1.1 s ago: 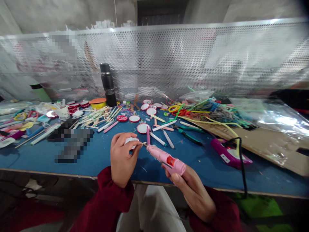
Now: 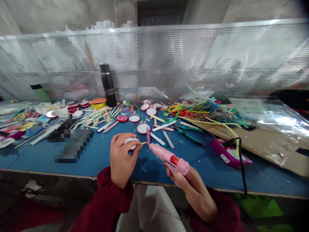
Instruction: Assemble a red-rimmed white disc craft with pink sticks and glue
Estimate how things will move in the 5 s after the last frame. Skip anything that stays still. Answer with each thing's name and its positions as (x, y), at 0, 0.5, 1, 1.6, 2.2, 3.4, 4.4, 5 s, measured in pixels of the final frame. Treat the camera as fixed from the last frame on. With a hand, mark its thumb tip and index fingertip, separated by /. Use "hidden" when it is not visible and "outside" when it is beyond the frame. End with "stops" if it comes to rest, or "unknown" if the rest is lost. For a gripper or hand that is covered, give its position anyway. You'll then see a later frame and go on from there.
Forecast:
pink hot glue gun: (169, 159) (170, 159) (189, 156) (187, 153) (193, 157) stops
right hand: (175, 173)/(166, 165) (176, 172)/(166, 164) (192, 169)/(188, 154) (191, 158)/(188, 150) (161, 147)/(160, 148) (154, 142)/(154, 144) (147, 145)/(147, 145) (150, 146)/(147, 144)

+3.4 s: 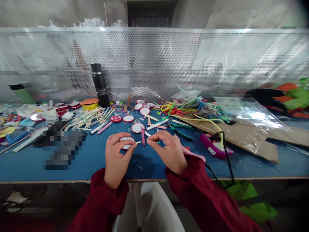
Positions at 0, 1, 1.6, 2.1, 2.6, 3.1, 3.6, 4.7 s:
red-rimmed white disc: (127, 142) (127, 142) (128, 143) (128, 143) (128, 142) (127, 142) (129, 138) (135, 138)
short thin pale stick: (138, 143) (139, 144) (139, 144) (139, 144) (142, 142) (143, 139) hidden hidden
left hand: (134, 143)/(135, 143) (136, 144)/(136, 144) (136, 144)/(135, 144) (137, 145)/(136, 144) (135, 144)/(134, 139) (133, 149)/(125, 136) (133, 144)/(125, 130) (131, 136)/(130, 130)
right hand: (149, 140)/(149, 142) (143, 143)/(143, 143) (145, 144)/(142, 143) (142, 144)/(142, 144) (146, 141)/(146, 142) (146, 140)/(145, 141) (139, 139)/(139, 138) (145, 128)/(146, 129)

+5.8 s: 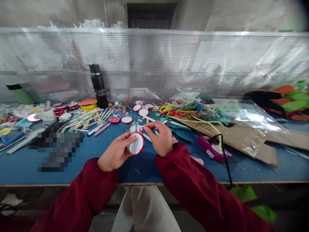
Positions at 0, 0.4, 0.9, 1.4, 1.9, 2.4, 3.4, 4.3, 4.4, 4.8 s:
left hand: (137, 136)/(137, 133) (139, 137)/(139, 136) (141, 139)/(140, 136) (141, 139)/(140, 135) (141, 139)/(139, 134) (141, 139)/(139, 131) (140, 138)/(137, 130) (134, 133)/(129, 125) (134, 133)/(129, 125) (124, 127)/(129, 126)
right hand: (145, 127)/(144, 127) (143, 129)/(143, 129) (142, 130)/(141, 131) (142, 129)/(141, 130) (142, 130)/(141, 131) (141, 130)/(141, 131) (141, 130)/(140, 129) (136, 136)/(137, 135) stops

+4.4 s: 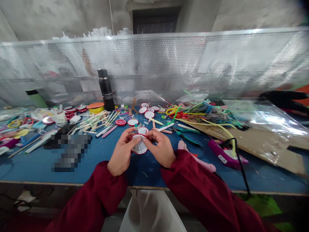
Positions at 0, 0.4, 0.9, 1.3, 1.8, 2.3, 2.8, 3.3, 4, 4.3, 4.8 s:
left hand: (141, 136)/(136, 128) (132, 130)/(136, 129) stops

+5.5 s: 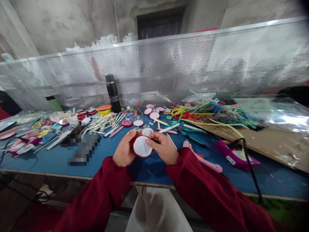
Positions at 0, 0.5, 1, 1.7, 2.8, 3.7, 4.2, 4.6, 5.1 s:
red-rimmed white disc: (143, 146) (146, 139) (146, 138) (146, 135) (142, 129) (142, 109) (144, 113) (145, 117) (145, 121)
left hand: (137, 129)/(140, 130) (136, 130)/(140, 131) (144, 139)/(143, 137) (144, 139)/(143, 138) (140, 133)/(137, 133) (140, 114)/(138, 116) (142, 116)/(140, 117) (143, 118)/(141, 115) (145, 122)/(143, 117)
right hand: (145, 141)/(149, 141) (151, 135)/(153, 136) (150, 134)/(152, 135) (150, 135)/(152, 136) (151, 132)/(154, 133) (152, 118)/(152, 117) (155, 115)/(151, 117) (151, 117)/(148, 119) (149, 121)/(148, 119)

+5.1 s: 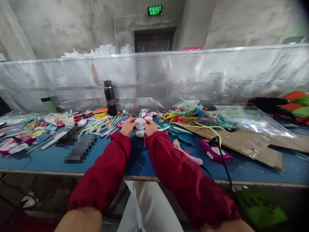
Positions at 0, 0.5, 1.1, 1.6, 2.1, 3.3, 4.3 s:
left hand: (139, 123)/(138, 119) (140, 124)/(137, 119) (131, 114)/(137, 117) (134, 115)/(136, 117) (133, 115)/(137, 117) (133, 115)/(137, 117) (139, 120)/(141, 118)
right hand: (143, 123)/(143, 121) (142, 123)/(143, 120) (141, 124)/(141, 120) (137, 126)/(137, 122) (138, 125)/(138, 122) (137, 125)/(138, 122) (144, 122)/(145, 119)

